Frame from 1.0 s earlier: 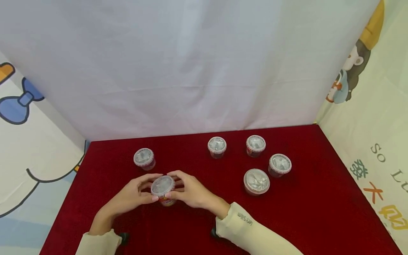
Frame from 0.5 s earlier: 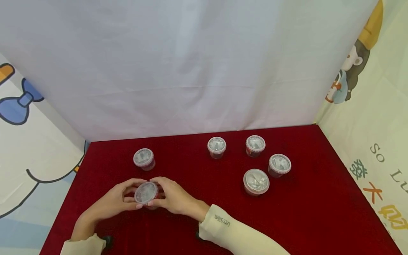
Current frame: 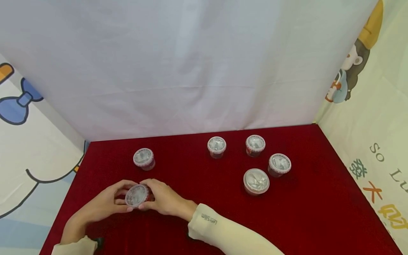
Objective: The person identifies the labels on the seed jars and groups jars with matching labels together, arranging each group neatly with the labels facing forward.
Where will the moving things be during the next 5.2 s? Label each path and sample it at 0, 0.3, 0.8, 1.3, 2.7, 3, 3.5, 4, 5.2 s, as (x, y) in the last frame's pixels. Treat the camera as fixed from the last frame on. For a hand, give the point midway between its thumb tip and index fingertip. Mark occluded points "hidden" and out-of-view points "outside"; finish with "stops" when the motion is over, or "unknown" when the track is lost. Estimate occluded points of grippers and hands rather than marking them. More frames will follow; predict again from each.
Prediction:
left hand: (139, 192) (137, 193) (138, 195) (140, 189) (199, 179) (207, 179) (217, 179) (224, 180) (239, 178)
right hand: (141, 191) (139, 192) (140, 193) (144, 189) (201, 167) (212, 167) (224, 168) (236, 169) (250, 176)

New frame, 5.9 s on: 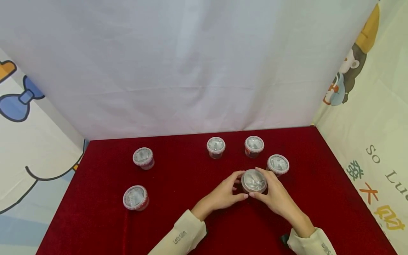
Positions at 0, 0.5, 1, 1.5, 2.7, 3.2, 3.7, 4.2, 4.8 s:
yellow-label seed jar: (254, 182) (246, 180) (237, 182) (231, 179) (225, 182) (223, 181) stops
left hand: (242, 179) (234, 175) (228, 173) (224, 170) (215, 168) (214, 169) (212, 167) (212, 169) (214, 172)
right hand: (248, 177) (241, 174) (234, 173) (230, 171) (225, 170) (223, 169) (224, 167) (222, 169) (221, 170)

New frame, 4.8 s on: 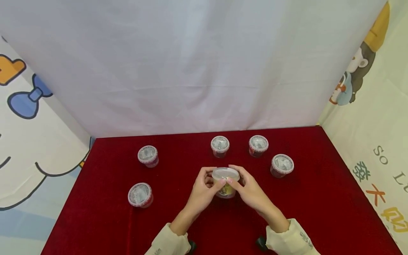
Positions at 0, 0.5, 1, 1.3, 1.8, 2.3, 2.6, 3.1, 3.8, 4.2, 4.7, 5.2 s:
yellow-label seed jar: (226, 182) (223, 183) (219, 184) (213, 185) (206, 185) (199, 186) (195, 187) (189, 188) (185, 191) (186, 193) stops
left hand: (218, 171) (215, 169) (211, 172) (206, 174) (199, 174) (192, 177) (189, 179) (184, 183) (181, 186) (181, 189) (182, 191) (181, 187)
right hand: (225, 169) (225, 169) (221, 171) (214, 173) (207, 173) (200, 176) (197, 178) (190, 182) (186, 185) (186, 187) (186, 189) (191, 185)

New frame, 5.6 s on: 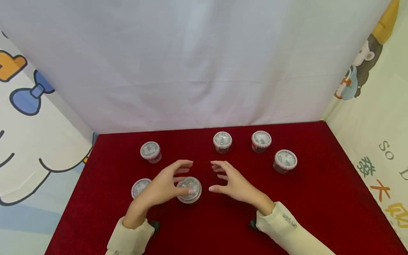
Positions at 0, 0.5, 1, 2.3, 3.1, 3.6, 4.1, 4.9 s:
left hand: (191, 173) (218, 174) (233, 175) (255, 170) (269, 166) (273, 165) (274, 166) (268, 165)
right hand: (207, 171) (225, 169) (243, 166) (283, 158) (285, 160) (283, 158) (282, 159) (277, 161)

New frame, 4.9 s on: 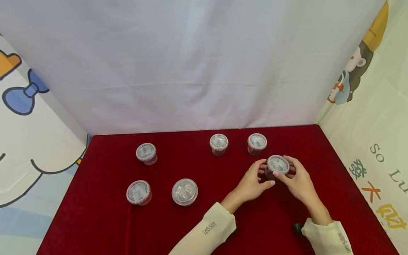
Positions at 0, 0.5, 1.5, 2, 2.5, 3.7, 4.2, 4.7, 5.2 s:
purple-label seed jar: (277, 166) (263, 171) (247, 175) (244, 177) (241, 174) (233, 172) (230, 171) (230, 171) (227, 170)
left hand: (264, 167) (251, 165) (241, 166) (235, 163) (232, 162) (225, 159) (223, 159) (222, 158) (219, 158)
right hand: (272, 163) (259, 165) (245, 168) (243, 166) (239, 163) (232, 160) (229, 159) stops

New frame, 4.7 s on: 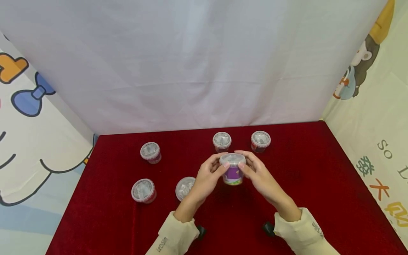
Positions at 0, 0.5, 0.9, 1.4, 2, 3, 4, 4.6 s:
purple-label seed jar: (233, 169) (230, 168) (228, 168) (228, 168) (230, 168) (205, 156) (147, 138) (127, 139)
left hand: (225, 157) (222, 156) (220, 155) (218, 154) (221, 156) (199, 148) (146, 135) (127, 136)
right hand: (233, 156) (230, 156) (229, 155) (228, 154) (229, 154) (204, 148) (149, 133) (130, 135)

